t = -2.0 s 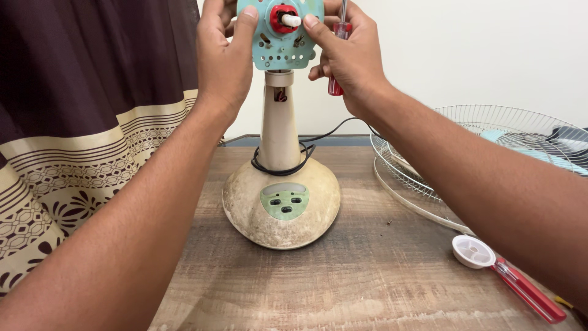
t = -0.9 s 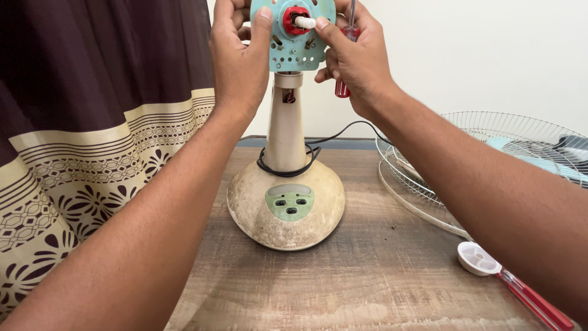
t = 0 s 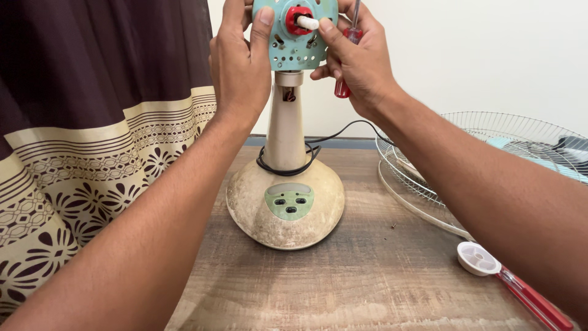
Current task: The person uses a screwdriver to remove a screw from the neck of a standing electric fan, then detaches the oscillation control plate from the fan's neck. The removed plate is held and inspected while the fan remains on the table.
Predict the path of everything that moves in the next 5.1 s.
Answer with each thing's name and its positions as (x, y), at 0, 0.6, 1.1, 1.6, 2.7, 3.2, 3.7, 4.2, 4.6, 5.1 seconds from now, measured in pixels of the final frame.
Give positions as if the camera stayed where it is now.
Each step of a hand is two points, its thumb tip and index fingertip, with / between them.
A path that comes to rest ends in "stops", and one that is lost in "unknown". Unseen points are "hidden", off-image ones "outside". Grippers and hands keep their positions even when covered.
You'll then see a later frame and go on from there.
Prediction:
light blue perforated plate with red hub: (296, 25) (296, 25) (296, 27) (296, 30) (295, 31) (293, 39) (297, 42) (298, 41) (294, 43) (293, 45)
red-handled screwdriver: (351, 43) (351, 42) (352, 43) (352, 42) (350, 41) (343, 68) (347, 74) (348, 76) (344, 77) (344, 79)
left hand: (268, 7)/outside (268, 8)/(261, 3) (266, 4)/(265, 6) (267, 8)/(256, 14) (262, 16)/(247, 24) (267, 14)/(249, 33) (265, 12)/(252, 30) (266, 9)/(249, 35) (260, 13)/(246, 23) (260, 11)/(242, 37)
right hand: (323, 21)/(322, 8) (323, 20)/(322, 9) (325, 20)/(324, 18) (321, 18)/(339, 32) (318, 16)/(328, 39) (320, 19)/(326, 38) (321, 24)/(327, 42) (323, 23)/(328, 44) (330, 34)/(340, 54) (330, 39)/(340, 58)

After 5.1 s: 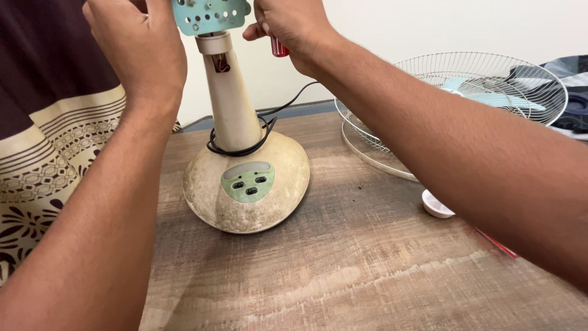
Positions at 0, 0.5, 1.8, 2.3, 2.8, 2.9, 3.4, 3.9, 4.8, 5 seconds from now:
left hand: outside/(146, 10) outside/(146, 9) (160, 4)/(148, 13) unknown
right hand: outside/(267, 20) outside/(265, 18) (250, 10)/(259, 20) (250, 10)/(261, 23) outside/(260, 13) outside/(258, 12) outside/(250, 6) outside/(257, 7) outside/(266, 7) outside/(265, 5)

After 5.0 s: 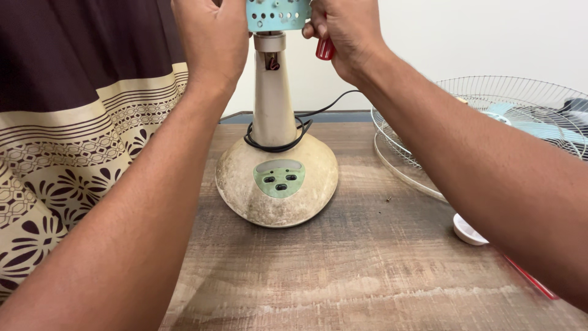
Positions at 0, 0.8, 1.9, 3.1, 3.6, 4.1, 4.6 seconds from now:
light blue perforated plate with red hub: (277, 13) (277, 13) (280, 11) (282, 25) (282, 23) outside outside
red-handled screwdriver: (325, 46) (323, 44) (345, 71) (380, 205) (398, 127) outside outside
left hand: outside/(230, 17) outside/(223, 13) outside (270, 43)/(241, 26) (262, 35)/(234, 19) outside outside
right hand: outside/(323, 10) outside/(316, 10) (310, 54)/(311, 61) (353, 216)/(359, 213) (366, 121)/(357, 134) outside outside

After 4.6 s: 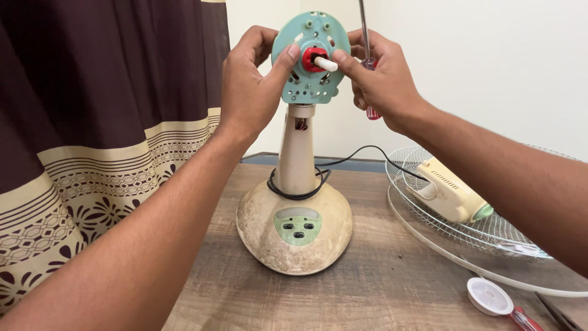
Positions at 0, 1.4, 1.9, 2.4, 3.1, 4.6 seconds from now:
light blue perforated plate with red hub: (311, 58) (309, 60) (314, 72) (313, 71) (312, 68) (354, 81)
red-handled screwdriver: (368, 63) (369, 64) (369, 101) (366, 103) (366, 103) (423, 99)
left hand: (298, 46)/(287, 50) (293, 41)/(284, 47) (289, 45)/(277, 61) (295, 43)/(280, 56) (294, 42)/(275, 56) (303, 66)/(287, 43)
right hand: (334, 54)/(335, 47) (336, 52)/(341, 59) (336, 54)/(350, 71) (336, 55)/(342, 73) (334, 46)/(344, 69) (401, 71)/(404, 82)

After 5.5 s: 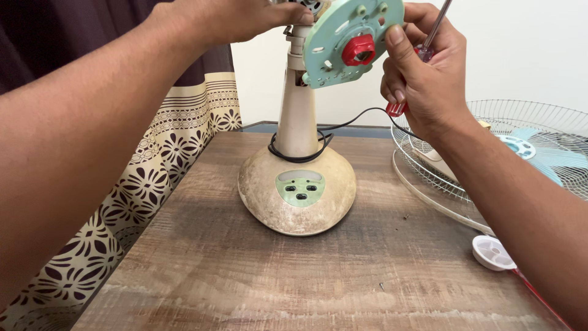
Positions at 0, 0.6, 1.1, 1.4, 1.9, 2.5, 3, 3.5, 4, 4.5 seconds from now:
light blue perforated plate with red hub: (353, 44) (322, 27) (310, 18) stops
red-handled screwdriver: (423, 55) (399, 32) (379, 21) (373, 26) (370, 23) (369, 55) (374, 59) (375, 65) (371, 61) (368, 62)
left hand: (308, 12)/(289, 11) (305, 9)/(292, 7) outside/(294, 3) outside/(292, 2) outside/(293, 1) outside/(287, 8) outside/(280, 16) outside/(276, 14) (282, 2)/(280, 15) outside/(281, 15)
right hand: (392, 31)/(386, 32) (365, 3)/(365, 27) outside/(354, 15) outside/(354, 18) outside/(353, 21) outside/(353, 18) outside/(347, 21) (339, 3)/(357, 26) outside/(359, 25) (337, 1)/(348, 25)

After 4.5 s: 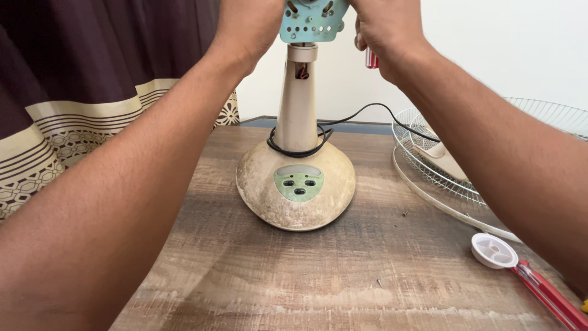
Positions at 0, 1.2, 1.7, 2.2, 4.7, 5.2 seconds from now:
red-handled screwdriver: (372, 56) (373, 31) (374, 32) (377, 66) stops
right hand: outside/(353, 17) outside/(359, 23) outside/(353, 22) (346, 6)/(359, 29) outside/(347, 21) outside/(347, 19)

